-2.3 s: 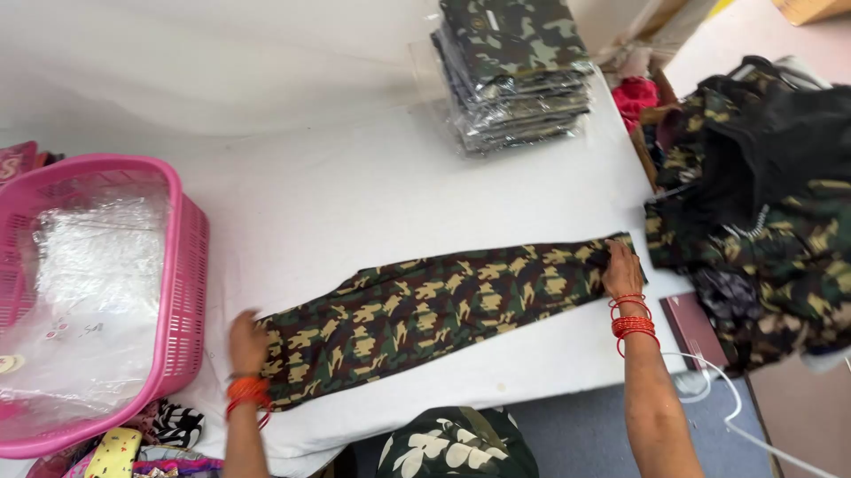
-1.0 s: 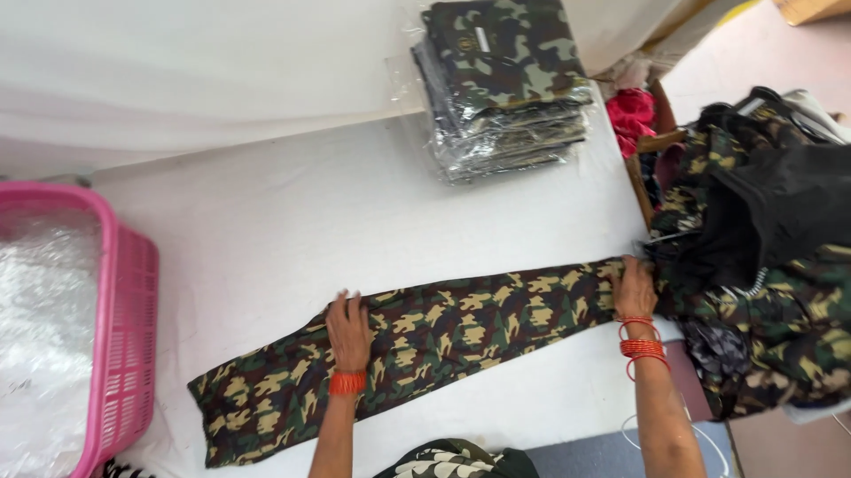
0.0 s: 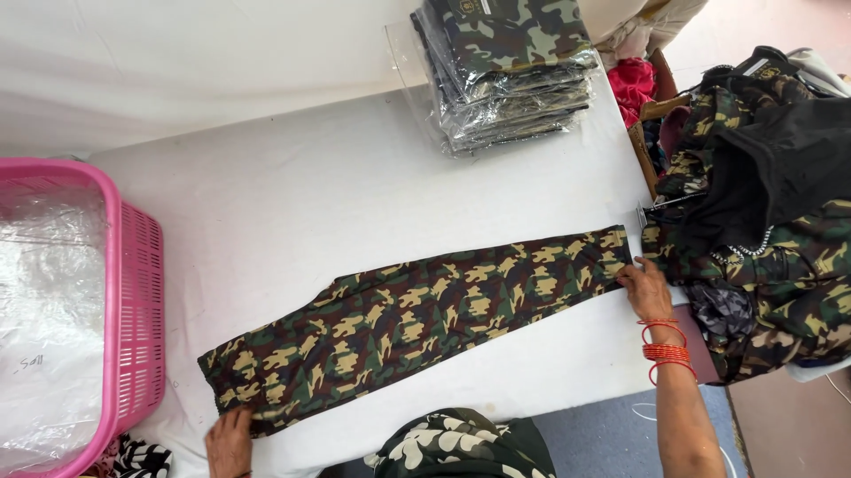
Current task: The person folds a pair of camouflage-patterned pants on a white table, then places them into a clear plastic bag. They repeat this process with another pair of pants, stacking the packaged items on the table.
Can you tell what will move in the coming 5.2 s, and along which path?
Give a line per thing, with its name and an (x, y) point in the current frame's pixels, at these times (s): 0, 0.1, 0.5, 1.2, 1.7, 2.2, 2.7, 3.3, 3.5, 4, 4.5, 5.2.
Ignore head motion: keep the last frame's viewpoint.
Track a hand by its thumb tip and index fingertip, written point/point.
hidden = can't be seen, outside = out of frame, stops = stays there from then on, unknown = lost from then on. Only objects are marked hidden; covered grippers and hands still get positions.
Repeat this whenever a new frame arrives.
camouflage pants with a black tag: (412, 315) (414, 310) (413, 282) (404, 264) (404, 264) (404, 264) (404, 264) (404, 264) (404, 264) (404, 264) (403, 269) (409, 279)
left hand: (239, 424)/(250, 408) (226, 409)/(233, 399) (179, 261)/(178, 266) (300, 384)/(263, 387) (300, 380)/(263, 383) (399, 315)/(387, 288) (331, 341)/(312, 321) (319, 334)/(288, 329) (305, 342)/(279, 331) (273, 360)/(241, 356) (267, 392)/(225, 413) (261, 416)/(232, 409)
right hand: (624, 279)/(621, 272) (625, 269)/(624, 263) (607, 171)/(606, 170) (470, 338)/(463, 301) (591, 241)/(621, 226) (434, 310)/(428, 279) (584, 231)/(614, 212) (542, 252)/(566, 227) (545, 255)/(568, 230) (598, 240)/(628, 222) (609, 259)/(646, 249) (628, 271)/(644, 271)

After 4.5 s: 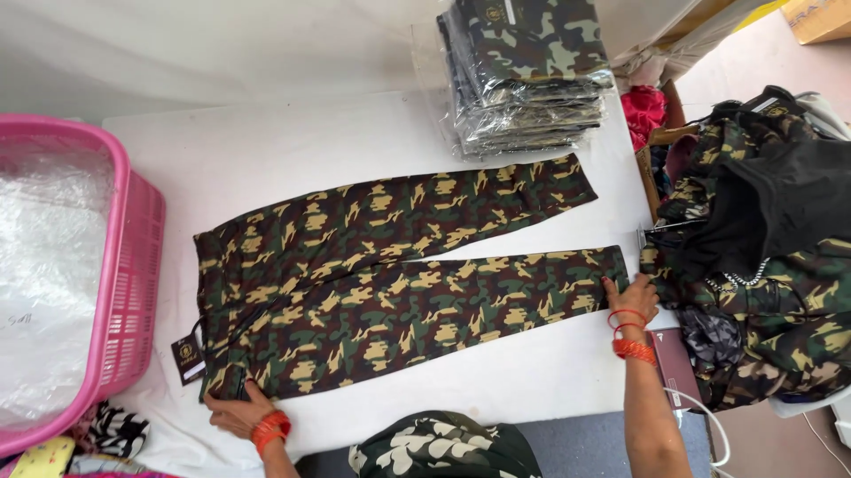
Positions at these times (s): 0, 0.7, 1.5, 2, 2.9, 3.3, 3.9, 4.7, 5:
camouflage pants with a black tag: (399, 270) (404, 281) (406, 275) (406, 275) (406, 275) (406, 275) (408, 278) (411, 321) (406, 318)
left hand: (250, 381)/(205, 399) (241, 405)/(212, 396) (352, 331)/(336, 305) (305, 336)/(281, 321) (310, 223)/(284, 208) (292, 220)/(256, 200) (236, 247)/(225, 239) (226, 403)/(221, 401) (230, 415)/(228, 410)
right hand: (605, 279)/(642, 272) (623, 291)/(638, 294) (502, 291)/(512, 265) (600, 255)/(628, 240) (533, 165)/(550, 143) (567, 148)/(585, 128) (564, 149)/(556, 143) (638, 267)/(626, 257) (632, 294)/(624, 286)

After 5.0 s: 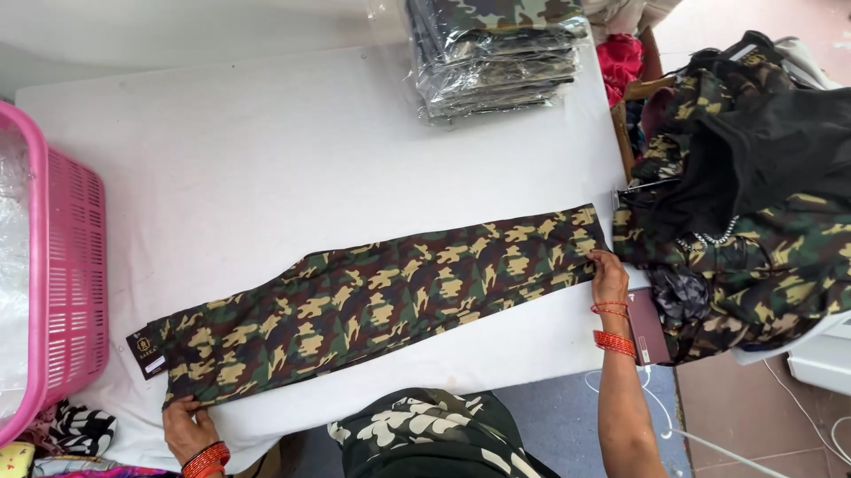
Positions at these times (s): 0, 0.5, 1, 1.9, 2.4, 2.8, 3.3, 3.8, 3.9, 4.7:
camouflage pants with a black tag: (379, 297) (379, 304) (388, 302) (387, 303) (391, 305) (391, 305) (395, 309) (394, 307) (397, 307) (388, 311)
left hand: (198, 414)/(196, 409) (196, 419)/(193, 406) (252, 345)/(253, 331) (369, 298)/(361, 276) (378, 302)/(367, 272) (309, 282)/(313, 256) (306, 275)/(304, 275) (294, 272)/(294, 257) (303, 276)/(293, 248) (237, 345)/(203, 329)
right hand: (603, 259)/(595, 251) (606, 277)/(599, 269) (543, 259)/(545, 244) (586, 224)/(589, 221) (445, 291)/(451, 255) (562, 238)/(587, 217) (564, 237)/(588, 216) (564, 236)/(587, 215) (566, 237)/(589, 216) (560, 246)/(588, 226)

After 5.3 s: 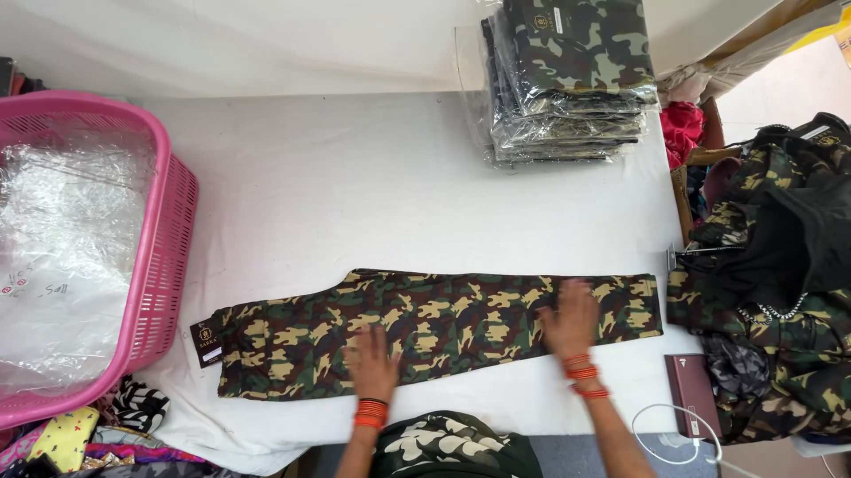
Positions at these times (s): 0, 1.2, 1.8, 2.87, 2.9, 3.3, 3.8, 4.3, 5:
camouflage pants with a black tag: (433, 327) (434, 330) (441, 331) (436, 334) (435, 334) (435, 332) (406, 345) (351, 352) (357, 355)
left hand: (398, 353)/(376, 326) (348, 304)/(341, 271) (346, 285)/(351, 282) (370, 330)/(369, 303) (371, 330)/(370, 302) (373, 327)/(371, 299) (382, 319)/(371, 306) (327, 342)/(340, 338) (355, 342)/(346, 330)
right hand: (542, 307)/(572, 278) (626, 291)/(634, 264) (646, 301)/(643, 284) (640, 305)/(653, 292) (639, 305)/(653, 292) (633, 307)/(659, 297) (530, 324)/(534, 325) (354, 377)/(344, 351) (462, 332)/(482, 329)

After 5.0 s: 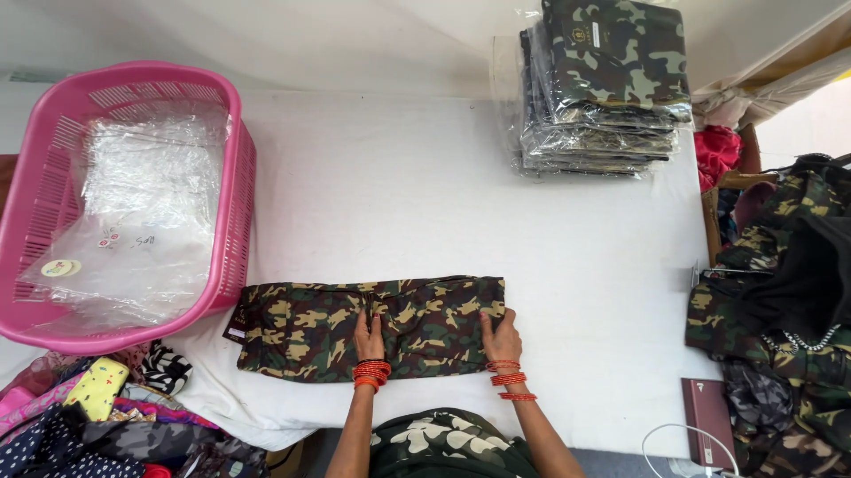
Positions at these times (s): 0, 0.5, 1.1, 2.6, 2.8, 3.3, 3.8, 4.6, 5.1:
camouflage pants with a black tag: (378, 327) (423, 327) (454, 325) (442, 321) stops
left hand: (376, 314)/(368, 303) (431, 325)/(423, 311) (452, 317)/(450, 301) (433, 309)/(423, 281) (436, 312)/(420, 279) (414, 302)/(392, 276) (414, 302)/(392, 276) (412, 300)/(391, 275) (420, 298)/(396, 273)
right hand: (481, 313)/(500, 313) (548, 314)/(555, 312) (554, 328)/(578, 306) (472, 326)/(491, 291) (494, 309)/(509, 275) (529, 291)/(542, 264) (534, 301)/(541, 278) (505, 295)/(525, 258) (545, 319)/(570, 307)

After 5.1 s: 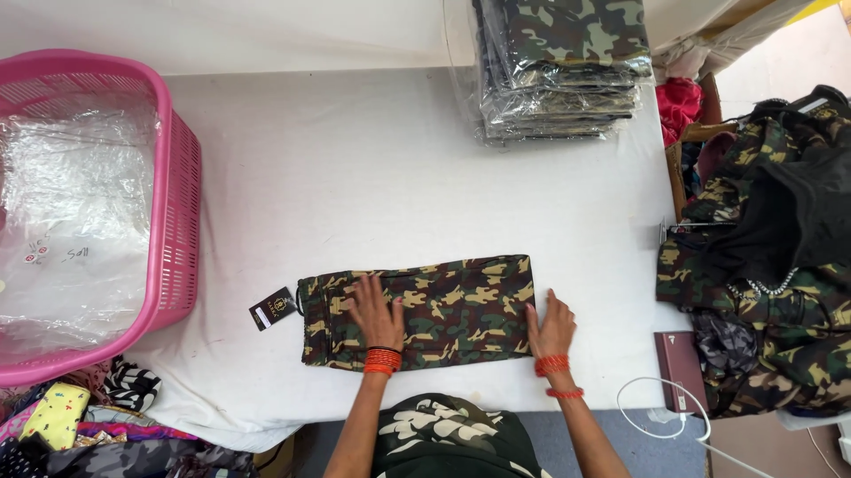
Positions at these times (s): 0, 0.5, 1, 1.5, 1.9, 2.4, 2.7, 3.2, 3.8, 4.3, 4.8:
camouflage pants with a black tag: (418, 313) (419, 318) (451, 319) (457, 318) (405, 320) (396, 322) (401, 324) (401, 324) (404, 319) (484, 291) (485, 284)
left hand: (400, 296)/(374, 273) (401, 311)/(382, 289) (414, 323)/(396, 295) (446, 307)/(462, 297) (411, 338)/(444, 339) (407, 377)/(423, 384) (359, 337)/(363, 329) (367, 285)/(346, 259) (374, 329)/(329, 316) (480, 340)/(466, 325) (407, 344)/(397, 308)
right hand: (528, 307)/(552, 292) (515, 295)/(538, 288) (559, 297)/(572, 294) (543, 296)/(548, 287) (369, 311)/(377, 298) (351, 318)/(351, 304) (405, 371)/(403, 328) (425, 371)/(422, 340) (440, 277)/(447, 275) (482, 236)/(486, 212) (461, 350)/(468, 316)

